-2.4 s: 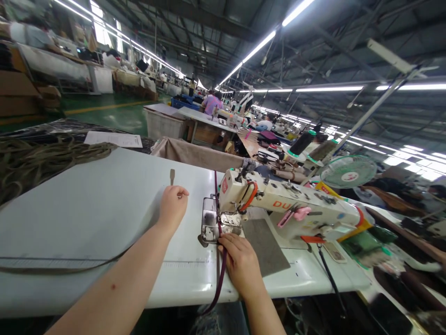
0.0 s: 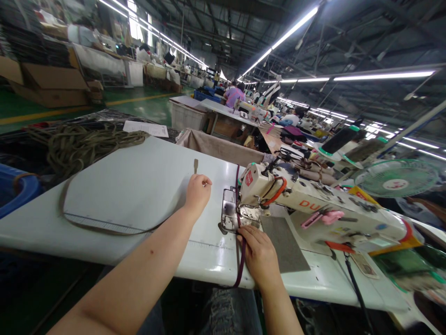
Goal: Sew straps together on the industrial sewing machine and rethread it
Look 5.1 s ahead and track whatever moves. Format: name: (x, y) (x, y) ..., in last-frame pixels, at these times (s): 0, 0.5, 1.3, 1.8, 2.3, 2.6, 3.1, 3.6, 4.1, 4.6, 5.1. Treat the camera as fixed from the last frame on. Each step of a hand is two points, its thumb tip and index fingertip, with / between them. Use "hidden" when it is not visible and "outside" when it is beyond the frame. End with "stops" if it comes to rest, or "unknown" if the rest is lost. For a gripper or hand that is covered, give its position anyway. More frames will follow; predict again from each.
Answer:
purple strap: (239, 221) (239, 221) (239, 220) (239, 221) (239, 220) (239, 220) (238, 216) (238, 211) (238, 198) (237, 189) (239, 187)
right hand: (241, 236)/(237, 230) (241, 237)/(237, 230) (241, 237)/(237, 230) (241, 236)/(237, 230) (241, 236)/(237, 230) (240, 237)/(237, 230) (240, 236)/(237, 228) (241, 236)/(237, 227) (241, 236)/(238, 227) (240, 236)/(237, 224) (238, 232)/(238, 216)

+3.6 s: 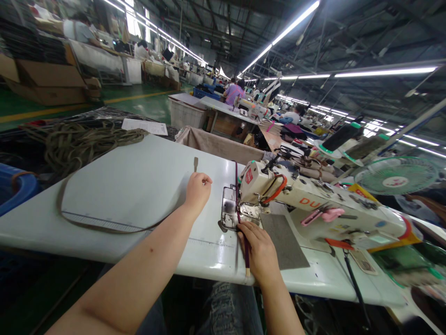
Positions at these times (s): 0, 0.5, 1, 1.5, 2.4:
purple strap: (238, 208) (238, 196) (237, 187) (239, 185) (241, 174)
right hand: (241, 234)/(237, 225) (241, 234)/(237, 225) (240, 233)/(236, 222) (238, 230)/(238, 214) (243, 230)/(241, 219)

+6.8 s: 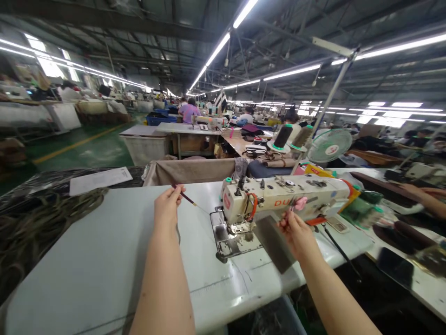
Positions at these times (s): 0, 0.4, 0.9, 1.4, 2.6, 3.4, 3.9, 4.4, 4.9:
purple strap: (178, 191) (181, 193) (178, 187) (178, 187) (178, 187) (176, 186) (179, 187) (190, 187) hidden
pink thread snips: (287, 217) (235, 250) (208, 230) (204, 212) (203, 210) (203, 212) (203, 216) (218, 258) (274, 241)
left hand: (184, 186)/(182, 187) (181, 184)/(183, 186) (180, 183)/(185, 187) (181, 183)/(185, 187) (180, 185)/(185, 186) (177, 184)/(183, 187) (180, 184)/(185, 188) (206, 220)/(202, 202) (194, 205)/(194, 199)
right hand: (286, 213)/(283, 218) (229, 243)/(231, 256) (203, 229)/(204, 233) (202, 215)/(205, 216) (203, 215)/(206, 216) (201, 215)/(205, 217) (202, 218)/(203, 223) (219, 260)/(224, 267) (282, 244)/(275, 241)

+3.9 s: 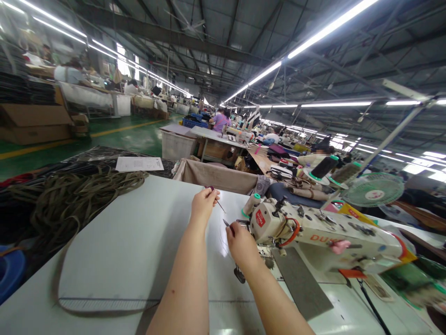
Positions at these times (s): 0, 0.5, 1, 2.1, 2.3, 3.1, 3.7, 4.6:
pink thread snips: (229, 226) (241, 276) (302, 281) hidden hidden (305, 278) stops
black thread cone: (324, 167) (324, 167) (324, 167) (337, 160) (341, 158) (340, 216) (340, 284) (348, 285)
left hand: (217, 189)/(219, 194) (228, 230)/(227, 211) (219, 212)/(219, 206) (219, 207)/(220, 205) (220, 206)/(221, 204) (221, 206)/(221, 203) (221, 207)/(220, 205) (222, 208)/(219, 207)
right hand: (228, 228)/(228, 233) (242, 279)/(246, 289) (310, 288)/(301, 281) unknown

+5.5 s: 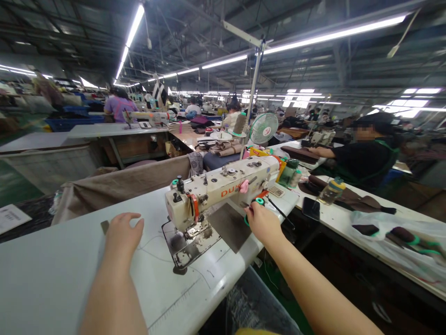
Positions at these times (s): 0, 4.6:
pink thread snips: (247, 208) (233, 220)

